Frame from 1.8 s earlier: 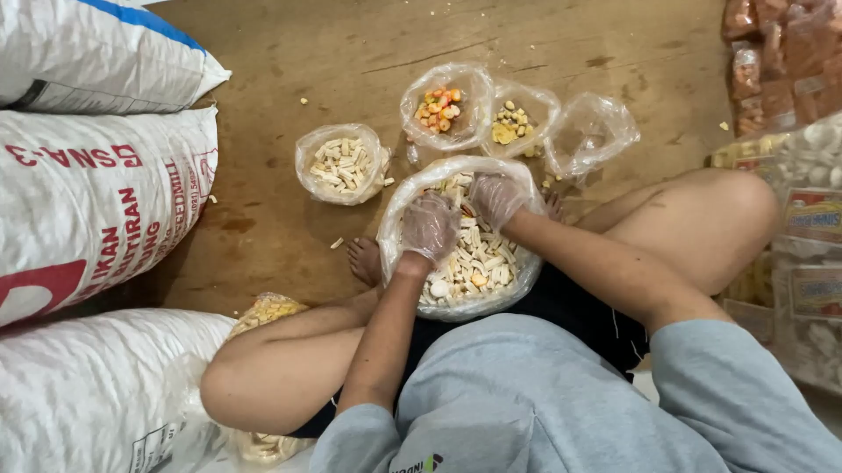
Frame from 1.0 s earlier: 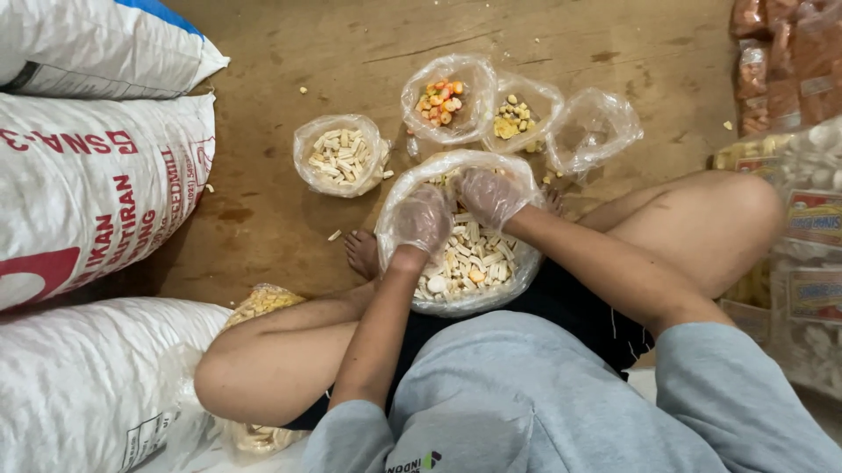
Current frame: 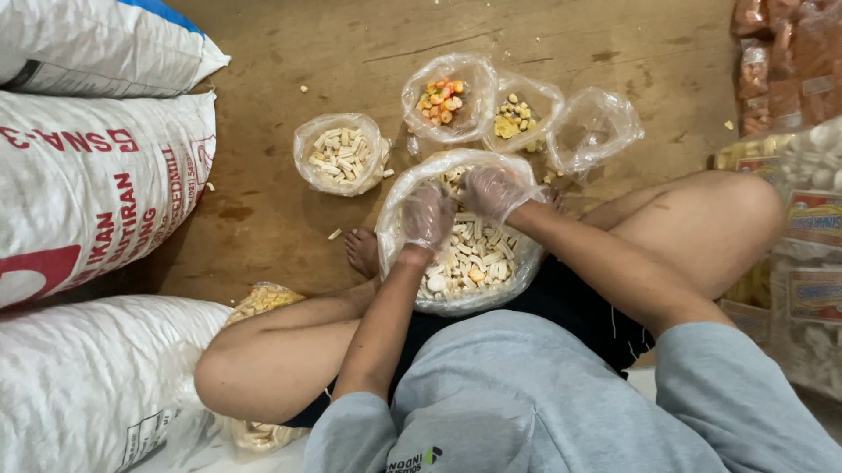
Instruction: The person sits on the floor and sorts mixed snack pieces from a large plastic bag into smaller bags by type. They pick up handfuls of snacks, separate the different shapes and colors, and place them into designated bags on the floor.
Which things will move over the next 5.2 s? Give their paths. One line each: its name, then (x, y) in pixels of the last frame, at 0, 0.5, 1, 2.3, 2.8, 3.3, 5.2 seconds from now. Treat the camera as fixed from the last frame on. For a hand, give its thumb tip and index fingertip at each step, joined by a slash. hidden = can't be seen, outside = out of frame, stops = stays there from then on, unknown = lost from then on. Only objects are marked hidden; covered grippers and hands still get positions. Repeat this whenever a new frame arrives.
left hand: (443, 202)/(436, 201) (451, 207)/(446, 211) (423, 156)/(441, 166) (430, 167)/(428, 175) (454, 229)/(442, 220) (450, 185)/(462, 180) (445, 215)/(435, 207)
right hand: (462, 196)/(471, 193) (462, 202)/(466, 190) (436, 207)/(422, 184) (453, 205)/(456, 216) (453, 211)/(467, 195) (449, 178)/(442, 162) (436, 182)/(442, 181)

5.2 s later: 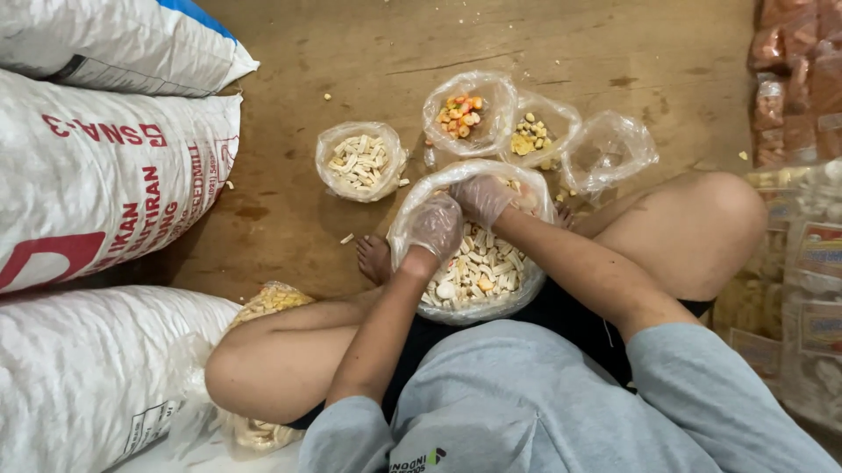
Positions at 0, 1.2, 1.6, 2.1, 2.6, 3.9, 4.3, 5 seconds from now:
handful of cream snack sticks: hidden (457, 197) (451, 192) (455, 190) (433, 186) hidden hidden hidden
left hand: (459, 224)/(450, 216) (438, 184)/(470, 181) (435, 181)/(460, 182) (440, 172)/(476, 178) (423, 154)/(434, 171) (417, 160)/(427, 168) (446, 229)/(442, 225) (442, 217)/(440, 219)
right hand: (452, 192)/(457, 192) (464, 213)/(459, 189) (462, 206)/(468, 192) (467, 208)/(468, 204) (490, 150)/(494, 137) (467, 220)/(456, 210) (468, 211)/(468, 204) (481, 199)/(480, 191)

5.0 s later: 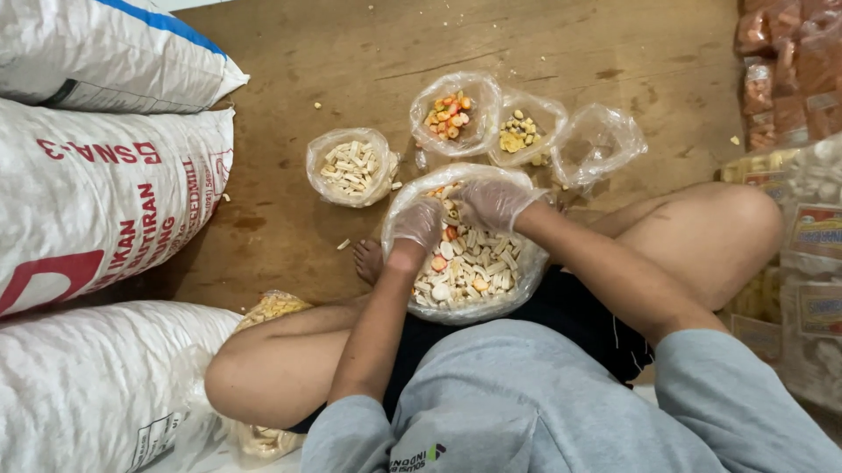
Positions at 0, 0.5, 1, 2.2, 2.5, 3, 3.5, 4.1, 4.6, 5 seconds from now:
round white cracker: hidden (442, 208) hidden (516, 131) (508, 154) hidden hidden hidden hidden hidden
left hand: (435, 220)/(433, 221) (446, 197)/(452, 202) (455, 212)/(454, 212) (443, 216)/(443, 225) (461, 216)/(451, 217) (454, 190)/(450, 193) (372, 173)/(345, 162) (459, 240)/(454, 236) (448, 239)/(443, 241) (449, 237)/(443, 242)
right hand: (472, 200)/(471, 192) (446, 216)/(444, 199) (467, 192)/(463, 183) (526, 129)/(523, 122) (512, 125)/(508, 143) (455, 199)/(447, 198) (455, 193)/(449, 182) (451, 235)/(455, 220) (461, 226)/(474, 218) (455, 198)/(453, 187)

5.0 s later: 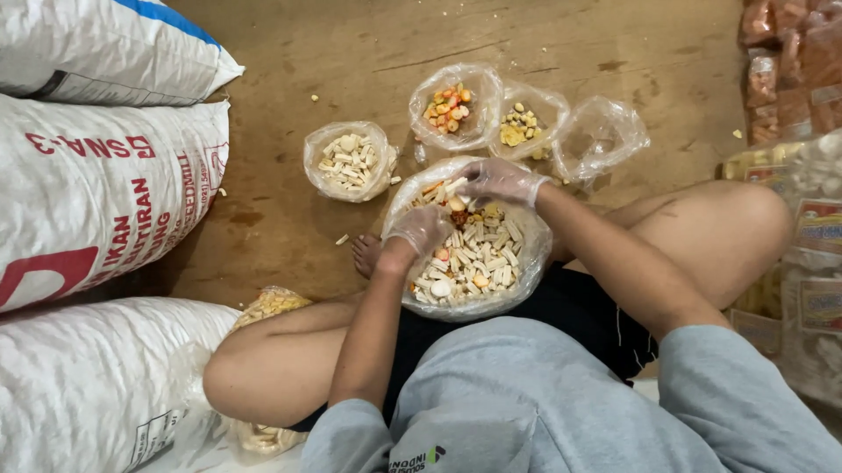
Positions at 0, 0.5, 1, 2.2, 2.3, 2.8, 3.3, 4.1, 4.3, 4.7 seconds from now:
round white cracker: hidden (448, 197) (396, 175) hidden hidden (346, 168) stops
long cream snack stick: (455, 185) (473, 174) (460, 177) (387, 138) (366, 133) hidden hidden hidden hidden hidden
left hand: (448, 233)/(442, 237) (429, 184)/(448, 183) (383, 169)/(396, 166) (308, 161)/(329, 155) (307, 161)/(327, 157) (384, 169)/(390, 173) (455, 219)/(449, 213) (455, 217)/(462, 203) (440, 216)/(448, 201) (432, 187)/(446, 180)
right hand: (455, 194)/(452, 182) (469, 169)/(460, 164) (467, 181)/(460, 172) (388, 152)/(387, 137) (377, 148)/(377, 128) (416, 165)/(412, 158) (459, 185)/(466, 202) (461, 220)/(462, 202) (467, 217)/(466, 204) (461, 221)/(457, 202)

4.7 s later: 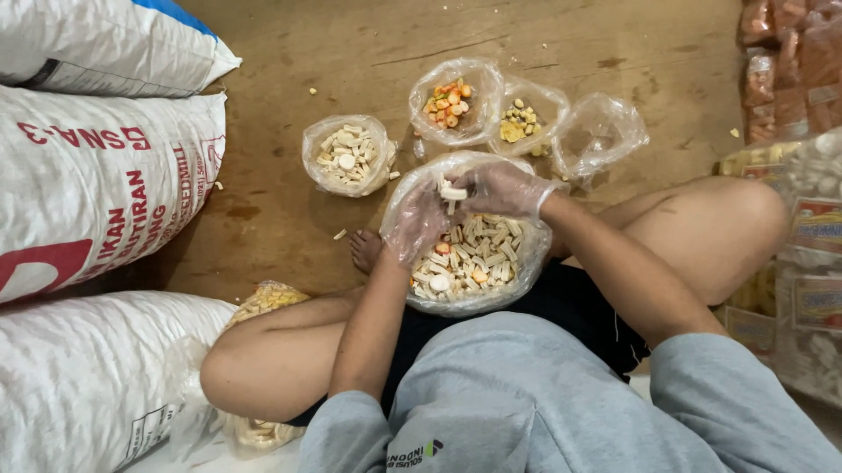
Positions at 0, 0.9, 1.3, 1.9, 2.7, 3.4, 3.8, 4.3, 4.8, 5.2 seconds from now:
handful of cream snack pieces: hidden hidden hidden hidden (461, 184) (450, 179) (454, 176) (445, 189) (419, 186) (365, 168)
left hand: (432, 183)/(446, 175) (306, 166)/(327, 162) (400, 164)/(395, 167) (472, 245)/(454, 229) (464, 230)/(457, 230) (467, 230)/(461, 226) (441, 171)/(439, 169) (428, 166)/(438, 180) (416, 160)/(426, 164) (331, 152)/(351, 154)
right hand: (460, 217)/(457, 198) (461, 209)/(464, 203) (481, 220)/(477, 209) (460, 214)/(475, 203) (463, 153)/(446, 166) (449, 178)/(443, 167) (452, 186)/(450, 168) (454, 190)/(437, 167) (492, 135)/(484, 129) (530, 110)/(525, 92)

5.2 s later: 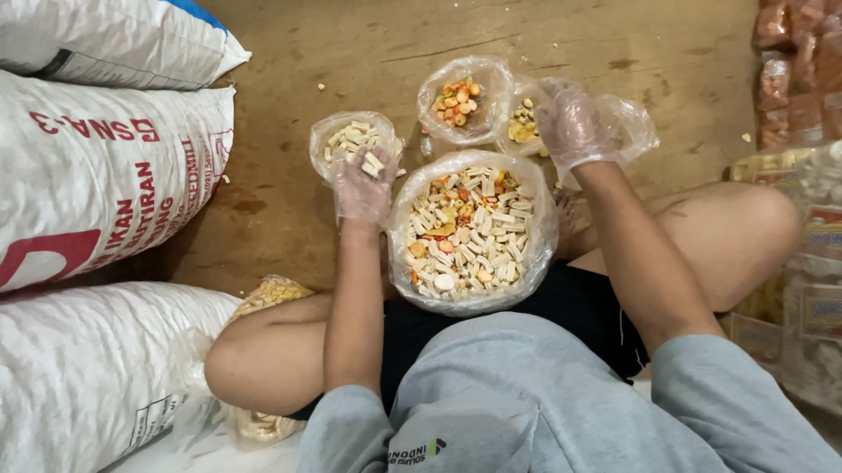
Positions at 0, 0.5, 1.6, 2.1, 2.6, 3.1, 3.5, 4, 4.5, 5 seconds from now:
white rectangular snack stick: hidden hidden (478, 196) (494, 172) (492, 170) (492, 169) (491, 167) (494, 167) (490, 170) (480, 174)
small bunch of cream snack sticks: hidden hidden hidden hidden (442, 200) (360, 164) hidden hidden hidden hidden
left hand: (339, 148)/(359, 151) (316, 156)/(334, 150) (477, 251)/(467, 250) (472, 230)/(472, 232) (437, 168)/(444, 180) (348, 146)/(355, 148) (364, 141)/(353, 143) (444, 189)/(440, 171) (436, 175)/(438, 171) (381, 137)/(362, 135)
right hand: (540, 111)/(535, 92) (482, 140)/(480, 128) (463, 184)/(463, 182) (484, 154)/(476, 152) (485, 152)/(478, 147) (484, 153)/(478, 146) (483, 150)/(478, 143) (484, 150)/(479, 145) (481, 154)/(478, 147) (469, 158)/(467, 150)

